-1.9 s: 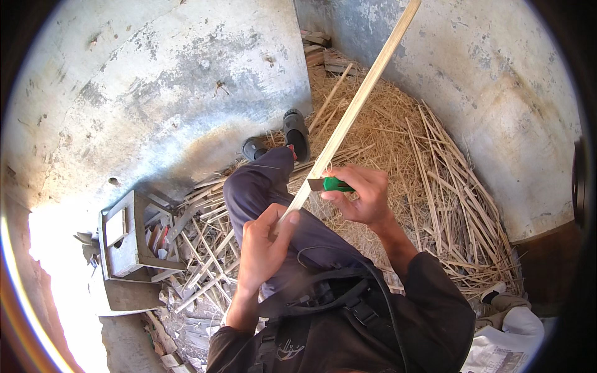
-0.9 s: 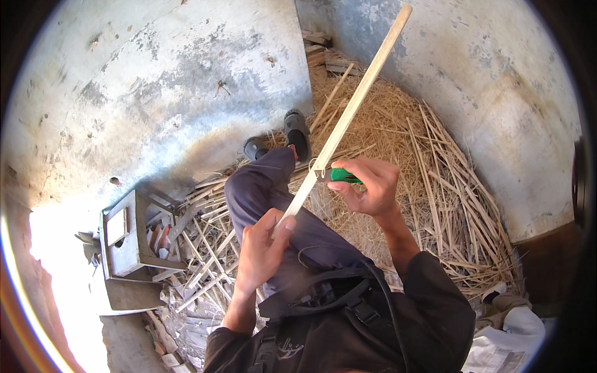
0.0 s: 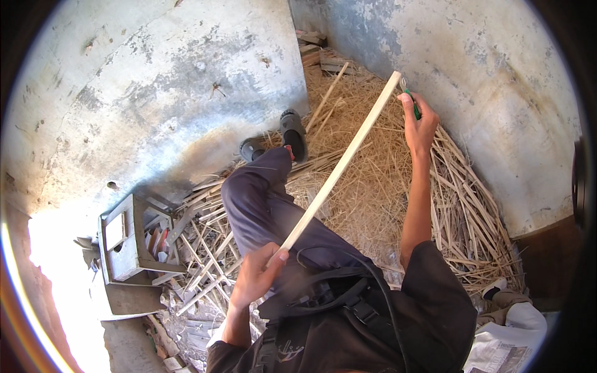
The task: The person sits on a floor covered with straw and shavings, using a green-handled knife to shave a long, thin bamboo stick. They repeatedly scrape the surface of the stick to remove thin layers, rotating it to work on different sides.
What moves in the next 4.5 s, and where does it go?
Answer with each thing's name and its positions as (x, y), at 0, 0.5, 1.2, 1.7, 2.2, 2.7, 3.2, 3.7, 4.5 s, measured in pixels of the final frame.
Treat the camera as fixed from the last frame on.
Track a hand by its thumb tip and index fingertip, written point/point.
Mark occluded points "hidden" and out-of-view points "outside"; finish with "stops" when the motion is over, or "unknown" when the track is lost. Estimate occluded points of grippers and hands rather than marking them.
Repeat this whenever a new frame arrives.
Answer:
long thin bamboo stick: (342, 163) (332, 118) (344, 114) (358, 129) (351, 116) (347, 116) (368, 141) (324, 121) (344, 125)
green-handled utility knife: (411, 103) (353, 166) (319, 200) (374, 152) (327, 198) (326, 198) (387, 145) (351, 166) (357, 149)
left hand: (283, 250)/(279, 262) (280, 222)/(280, 240) (289, 216)/(291, 232) (291, 233)/(289, 252) (292, 227)/(291, 245) (293, 225)/(287, 242) (300, 241)/(289, 254) (274, 225)/(279, 251) (291, 221)/(300, 235)
right hand: (401, 96)/(401, 93) (341, 170)/(340, 161) (304, 211)/(316, 192) (355, 154)/(361, 147) (313, 209)/(321, 189) (312, 208)/(321, 189) (367, 144)/(367, 137) (336, 173)/(342, 161) (328, 158)/(322, 148)

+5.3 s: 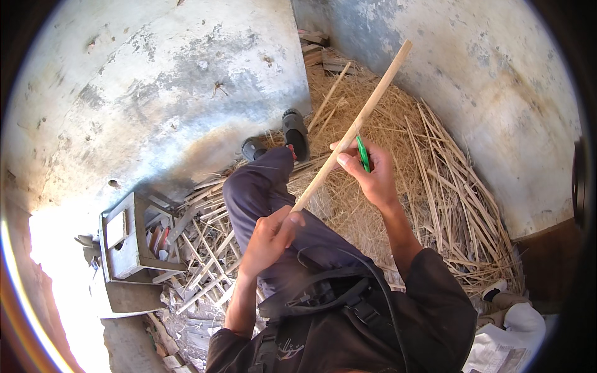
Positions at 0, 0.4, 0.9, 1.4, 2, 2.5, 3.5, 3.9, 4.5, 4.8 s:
long thin bamboo stick: (353, 131) (348, 115) (341, 103) (334, 104) (333, 107) (330, 116) (328, 109) (332, 110) (327, 131) (330, 120)
green-handled utility knife: (363, 153) (342, 173) (318, 198) (314, 197) (317, 193) (349, 149) (311, 201) (315, 198) (377, 147) (329, 194)
left hand: (295, 214)/(300, 226) (291, 208)/(300, 208) (296, 212)/(296, 214) (291, 215)/(283, 215) (289, 214)/(281, 217) (283, 221)/(276, 224) (282, 218)/(275, 226) (284, 220)/(277, 230) (282, 233)/(276, 242) (285, 225)/(277, 232)
right hand: (339, 156)/(334, 148) (331, 178)/(331, 170) (307, 210)/(316, 191) (303, 208)/(312, 190) (307, 201)/(317, 184) (344, 150)/(352, 145) (302, 211)/(304, 191) (307, 207)/(310, 188) (364, 149)/(365, 143) (317, 203)/(324, 186)

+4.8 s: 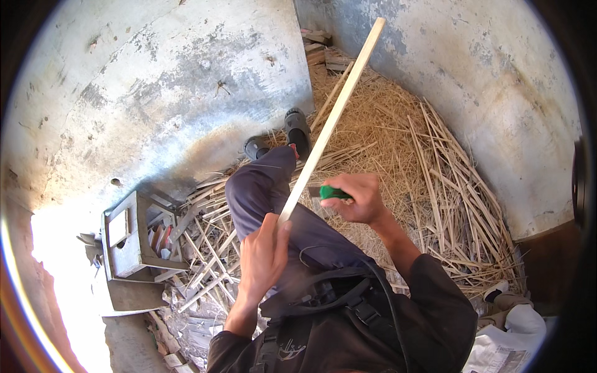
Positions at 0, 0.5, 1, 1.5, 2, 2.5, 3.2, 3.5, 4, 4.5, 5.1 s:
long thin bamboo stick: (333, 118) (346, 116) (346, 115) (345, 117) (328, 119) (348, 130) (237, 108) (200, 108) (121, 230) (141, 222) (225, 202)
green-handled utility knife: (331, 193) (319, 203) (322, 199) (324, 197) (360, 176) (353, 174) (381, 144) (359, 156) (339, 165) (335, 167) (361, 155)
left hand: (287, 223)/(279, 231) (293, 222)/(284, 234) (292, 222)/(284, 235) (290, 224)/(285, 237) (279, 232)/(273, 245) (290, 239)/(281, 251) (238, 211)/(243, 216) (212, 200)/(229, 194) (125, 232)/(138, 211) (110, 326)/(103, 304) (137, 246)/(146, 234)
right hand: (320, 202)/(327, 185) (307, 214)/(315, 196) (311, 210)/(319, 192) (317, 203)/(324, 186) (345, 182)/(351, 170) (337, 183)/(344, 167) (371, 147)/(371, 142) (344, 162)/(346, 151) (324, 173)/(326, 162) (320, 173)/(319, 153) (336, 158)/(338, 131)

